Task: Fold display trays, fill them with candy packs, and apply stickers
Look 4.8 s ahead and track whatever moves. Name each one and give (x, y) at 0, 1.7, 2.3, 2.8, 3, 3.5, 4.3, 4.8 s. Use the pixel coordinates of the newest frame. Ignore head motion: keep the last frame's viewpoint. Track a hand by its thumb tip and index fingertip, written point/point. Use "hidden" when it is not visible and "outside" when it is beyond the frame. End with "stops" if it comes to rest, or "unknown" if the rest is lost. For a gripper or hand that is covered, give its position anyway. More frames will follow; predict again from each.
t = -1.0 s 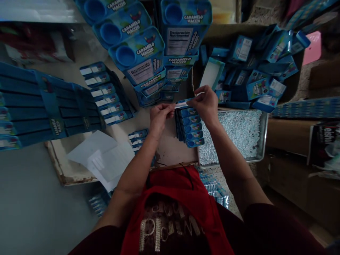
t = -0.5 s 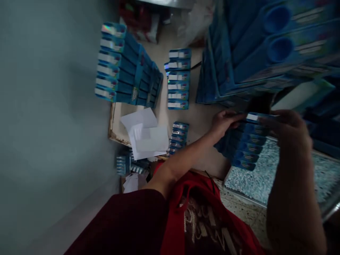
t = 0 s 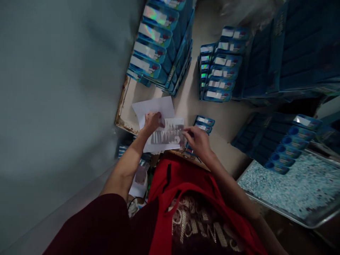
holographic sticker sheet: (166, 135) (199, 136) stops
holographic sticker strip: hidden (263, 158) (288, 131) (293, 132) stops
holographic sticker strip: hidden (275, 185) (290, 149) (307, 153) (315, 155) (291, 143) (288, 141) (288, 141)
left hand: (162, 125)/(161, 118) (268, 157)/(255, 151) (296, 129)/(281, 131) (271, 125)/(259, 123) (292, 137)/(277, 131) (291, 140)/(275, 141) (221, 129)/(220, 120) (213, 128)/(213, 128)
right hand: (186, 132)/(184, 131) (285, 166)/(274, 167) (309, 132)/(302, 137) unknown

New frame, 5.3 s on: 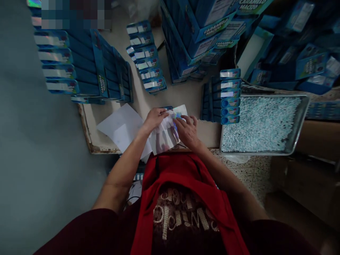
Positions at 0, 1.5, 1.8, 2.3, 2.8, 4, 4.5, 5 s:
holographic sticker strip: hidden (192, 123) (211, 121) (222, 105) (228, 104) stops
holographic sticker strip: hidden (196, 137) (220, 138) (229, 118) (239, 115) (226, 113) stops
left hand: (169, 114)/(169, 117) (182, 113)/(181, 114) (210, 117)/(204, 120) (222, 102)/(216, 108) (214, 101)/(207, 105) (222, 111)/(211, 114) (174, 114)/(171, 107) (174, 114)/(173, 114)
right hand: (178, 126)/(172, 119) (197, 126)/(198, 130) (220, 119)/(218, 123) (231, 101)/(230, 105) (237, 100)/(249, 106) (231, 110)/(242, 110) (194, 116)/(191, 114) (178, 112)/(176, 107)

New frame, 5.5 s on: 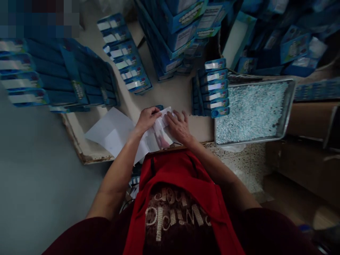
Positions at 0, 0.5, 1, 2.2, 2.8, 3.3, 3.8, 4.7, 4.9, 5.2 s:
blue display tray of six candy packs: (214, 89) (214, 89) (214, 89) (214, 89) (217, 91) (155, 99) (117, 36) stops
holographic sticker strip: hidden (196, 121) (205, 118) (213, 114) (218, 114) hidden hidden hidden hidden hidden
holographic sticker strip: hidden hidden hidden hidden hidden (205, 122) (214, 98) (203, 77) stops
left hand: (162, 113)/(162, 114) (184, 112)/(182, 112) (196, 116)/(194, 120) (213, 114)/(205, 116) (220, 90)/(210, 86) (153, 96)/(152, 95) (115, 35)/(79, 23) (198, 76)/(195, 80) (197, 73)/(195, 76) (196, 74)/(193, 78)
right hand: (170, 124)/(163, 117) (202, 124)/(203, 124) (203, 131)/(207, 123) (219, 111)/(224, 114) (227, 107)/(219, 108) (206, 109)/(199, 102) (225, 97)/(225, 92) (209, 75)/(212, 75) (208, 73)/(209, 73) (207, 75)/(207, 73)

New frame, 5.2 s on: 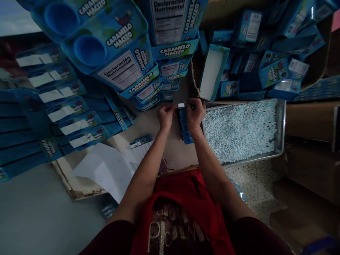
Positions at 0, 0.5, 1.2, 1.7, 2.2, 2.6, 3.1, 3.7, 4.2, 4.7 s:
holographic sticker sheet: (142, 157) (142, 157) (146, 157) (146, 156) (144, 165) (148, 163) (143, 178) (158, 169) (154, 166) (155, 171)
left hand: (176, 104)/(173, 107) (171, 119)/(167, 117) (126, 164)/(122, 160) (130, 167)/(122, 163) (124, 179)/(117, 167) (132, 177)/(129, 164) unknown
right hand: (188, 103)/(188, 101) (188, 111)/(189, 104) (157, 144)/(162, 134) (164, 155)/(165, 149) (163, 166)/(161, 159) (163, 166)/(162, 153) (155, 164)/(158, 164) (162, 153)/(167, 152) (150, 144)/(152, 137) (127, 168)/(120, 162)

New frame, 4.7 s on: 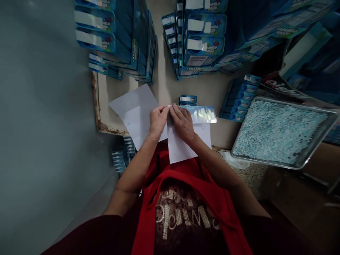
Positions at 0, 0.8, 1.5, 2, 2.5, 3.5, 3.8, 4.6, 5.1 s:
holographic sticker sheet: (190, 132) (202, 131) (207, 131) (207, 131) (207, 131) (207, 131) (207, 131) (202, 127) (196, 133)
holographic sticker strip: hidden (239, 114) (250, 99) (240, 89) (250, 87) (247, 88) stops
holographic sticker strip: hidden hidden (252, 117) (240, 106) (238, 103) (235, 97) (237, 98) (243, 96) (243, 96)
right hand: (173, 115)/(167, 108) (245, 119)/(242, 121) (262, 97)/(254, 102) (249, 87)/(244, 92) (263, 81)/(259, 89) (244, 92)/(250, 95) (248, 94)/(251, 100) (209, 112)/(208, 103) (199, 122)/(195, 111)

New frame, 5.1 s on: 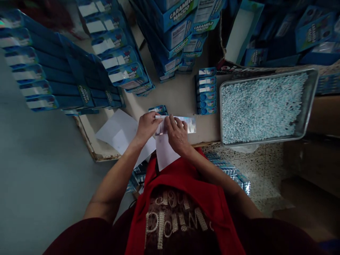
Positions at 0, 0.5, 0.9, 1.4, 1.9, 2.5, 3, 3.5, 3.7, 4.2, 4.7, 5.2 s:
holographic sticker sheet: (173, 139) (171, 137) (171, 134) (186, 132) (186, 132) (186, 132) (186, 132) (186, 132) (186, 132) (186, 132) (187, 128) (182, 126)
holographic sticker strip: hidden hidden hidden (198, 117) (204, 100) (200, 99) (202, 99) (205, 96) stops
holographic sticker strip: hidden hidden hidden hidden (212, 112) (207, 110) (211, 107) (213, 107) (205, 107) (201, 105) (203, 104) (208, 103)
left hand: (161, 119)/(161, 119) (161, 119)/(160, 120) (152, 117)/(150, 116) (198, 117)/(192, 120) (203, 98)/(198, 100) (198, 97)/(194, 101) (195, 102)/(193, 104) (210, 109)/(202, 109) (202, 107)/(197, 109) (196, 105)/(193, 106) (189, 104)/(188, 101) (172, 112)/(172, 112)
right hand: (170, 128)/(163, 119) (167, 121)/(163, 112) (171, 140)/(176, 140) (204, 116)/(205, 121) (211, 97)/(212, 100) (207, 96)/(207, 98) (210, 94)/(217, 97) (213, 91)/(215, 99) (208, 101)/(216, 101) (206, 100)/(211, 100) (209, 101)/(215, 101) (187, 113)/(183, 109)

